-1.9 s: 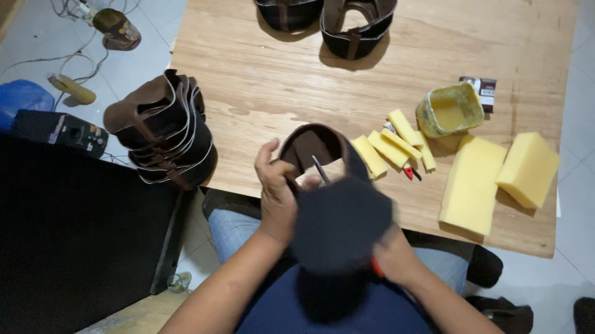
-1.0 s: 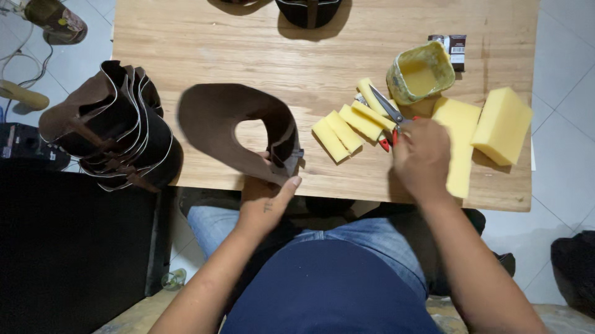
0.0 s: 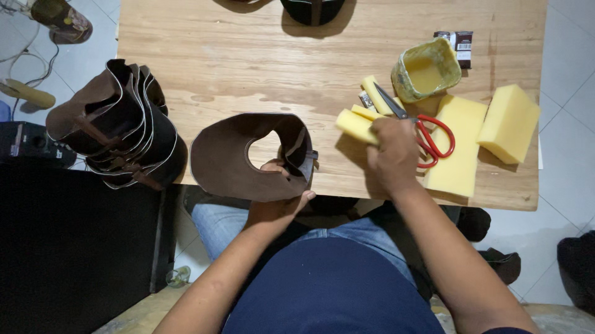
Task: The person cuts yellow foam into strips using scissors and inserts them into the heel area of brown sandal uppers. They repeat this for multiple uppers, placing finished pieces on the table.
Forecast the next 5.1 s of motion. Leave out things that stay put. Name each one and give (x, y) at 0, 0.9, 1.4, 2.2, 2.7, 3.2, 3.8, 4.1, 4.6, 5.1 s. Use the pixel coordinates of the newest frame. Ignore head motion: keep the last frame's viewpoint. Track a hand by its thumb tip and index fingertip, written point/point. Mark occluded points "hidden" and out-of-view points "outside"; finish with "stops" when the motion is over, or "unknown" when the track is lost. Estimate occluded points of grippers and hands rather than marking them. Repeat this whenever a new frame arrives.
brown and black sandal upper: (249, 156) (245, 178) (261, 224) (251, 197) (256, 192) (245, 175) (263, 185) (264, 190) (278, 210) (284, 210)
yellow foam strip: (358, 125) hidden (400, 179) (318, 157) (305, 169) (297, 172) (307, 190) (316, 175) (310, 170) hidden
left hand: (311, 199)/(293, 180) (301, 191)/(288, 173) (299, 205)/(297, 183) (306, 199)/(298, 176) (294, 183)/(292, 164) (287, 167)/(287, 149) (302, 183)/(303, 167) (312, 184)/(301, 174) (311, 192)/(308, 184) (303, 169)/(309, 176)

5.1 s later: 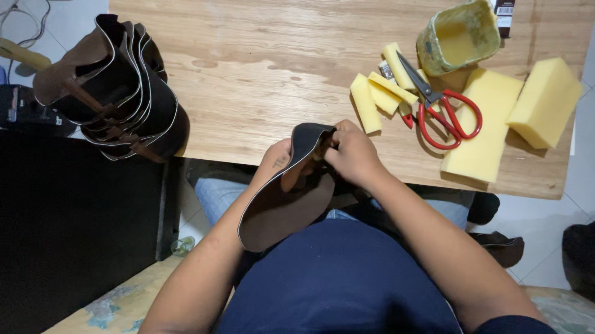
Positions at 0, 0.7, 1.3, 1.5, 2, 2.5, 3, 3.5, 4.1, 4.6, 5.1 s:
brown and black sandal upper: (290, 187) (301, 179) (287, 149) (323, 148) (334, 146) (288, 186) (287, 191) (315, 193) (266, 188) (274, 188) (271, 170)
yellow foam strip: hidden hidden (322, 133) (322, 135) (321, 138) (321, 141) (341, 83) stops
left hand: (313, 145)/(319, 152) (307, 151)/(305, 157) (311, 142)/(306, 144) (310, 171)/(305, 148) (315, 168)/(309, 137) (314, 151)/(314, 148) (311, 154)/(313, 143) (320, 153)/(317, 143) (319, 159)/(322, 152) (322, 174)/(322, 171) (308, 164)/(307, 164)
right hand: (325, 149)/(330, 148) (317, 146)/(319, 139) (325, 147)/(329, 154) (336, 142)/(330, 143) (334, 150)/(339, 134) (329, 149)/(338, 153) (337, 139)/(350, 114) (329, 149)/(334, 144) (329, 150)/(329, 138) (330, 159)/(327, 151) (319, 156)/(320, 138)

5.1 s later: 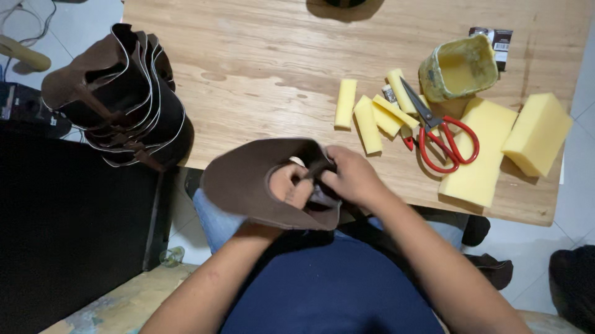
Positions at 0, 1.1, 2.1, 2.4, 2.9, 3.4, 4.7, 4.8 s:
brown and black sandal upper: (271, 184) (265, 165) (256, 159) (271, 181) (276, 195) (275, 205) (271, 206) (258, 191)
yellow foam strip: (345, 103) (316, 152) (307, 163) (316, 165) (320, 167) (311, 169) (306, 159) (305, 159)
left hand: (308, 179)/(307, 179) (309, 159)/(303, 128) (298, 153)/(295, 157) (305, 165)/(312, 157) (315, 188)/(306, 177) (309, 189)/(306, 181) (304, 192)/(304, 162) (299, 171)/(302, 148)
right hand: (321, 172)/(322, 154) (317, 159)/(324, 147) (305, 150)/(317, 145) (316, 148)/(323, 133) (320, 172)/(329, 162) (319, 178)/(329, 171) (315, 180)/(320, 176) (313, 177)/(317, 171)

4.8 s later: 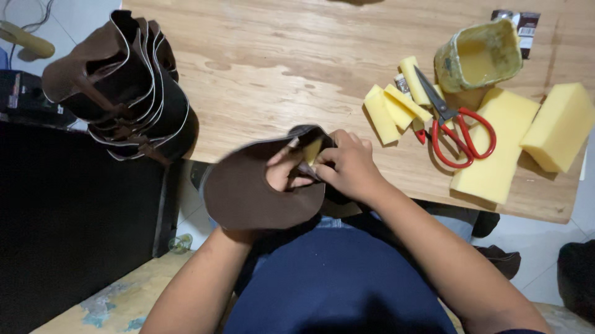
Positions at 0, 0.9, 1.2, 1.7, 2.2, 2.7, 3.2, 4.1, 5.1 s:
brown and black sandal upper: (264, 184) (256, 168) (257, 169) (267, 173) (280, 195) (298, 212) (287, 208) (269, 194) (269, 169)
yellow foam strip: (312, 150) (310, 160) (309, 160) (310, 166) (314, 169) hidden hidden hidden hidden
left hand: (306, 164)/(309, 140) (297, 143)/(298, 147) (296, 147)/(298, 151) (302, 153)/(313, 151) (304, 186)/(321, 165) (307, 168)/(321, 153) (324, 198)/(328, 172) (328, 185)/(334, 175) (325, 182)/(335, 178)
right hand: (320, 169)/(324, 163) (312, 152)/(311, 144) (308, 149)/(308, 141) (303, 143)/(313, 137) (320, 157)/(323, 151) (323, 168)/(320, 157) (325, 165)/(329, 163) (318, 174)/(324, 168) (324, 166)/(335, 146)

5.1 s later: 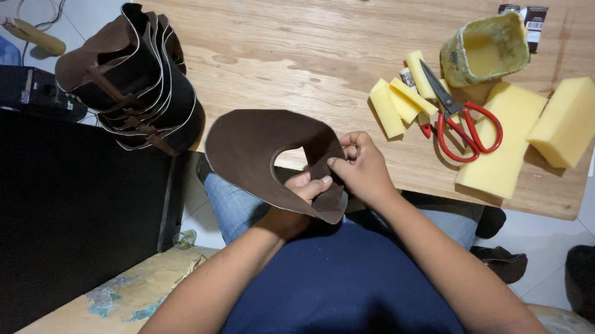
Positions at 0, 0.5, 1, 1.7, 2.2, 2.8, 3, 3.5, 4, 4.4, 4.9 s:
brown and black sandal upper: (273, 163) (302, 217) (297, 219) (299, 212) (295, 213) (306, 217) (305, 204) (318, 195) (296, 202) (303, 201) (291, 219)
left hand: (330, 177)/(340, 173) (305, 152)/(307, 148) (304, 152)/(303, 148) (298, 153)/(298, 148) (299, 148)/(300, 151) (313, 160)/(315, 150) (320, 168)/(324, 154) (310, 166)/(312, 157) (309, 188)/(309, 157) (319, 180)/(318, 153) (316, 177)/(318, 165)
right hand: (329, 161)/(340, 142) (320, 177)/(333, 165) (315, 184)/(316, 168) (309, 180)/(321, 172) (318, 170)/(332, 159) (324, 167)/(328, 166) (324, 167)/(326, 162) (324, 168)/(328, 164) (320, 171)/(333, 159) (319, 172)/(326, 163) (321, 174)/(332, 154)

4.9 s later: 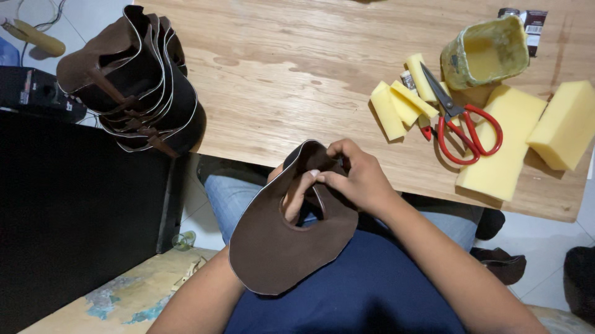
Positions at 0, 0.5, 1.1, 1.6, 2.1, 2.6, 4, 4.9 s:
brown and black sandal upper: (292, 221) (292, 207) (286, 199) (284, 193) (286, 186) (273, 182) (296, 198) (283, 190)
left hand: (317, 179)/(319, 167) (310, 165)/(311, 163) (331, 182)/(334, 151) (326, 170)/(327, 144) (319, 164)/(322, 143) (316, 169)/(319, 149) (311, 173)/(317, 168) (307, 165)/(313, 171)
right hand: (321, 176)/(332, 156) (329, 171)/(341, 154) (331, 169)/(336, 147) (329, 150)/(331, 133) (322, 143)/(321, 132) (323, 158)/(317, 153) (320, 165)/(334, 165) (317, 176)/(330, 169)

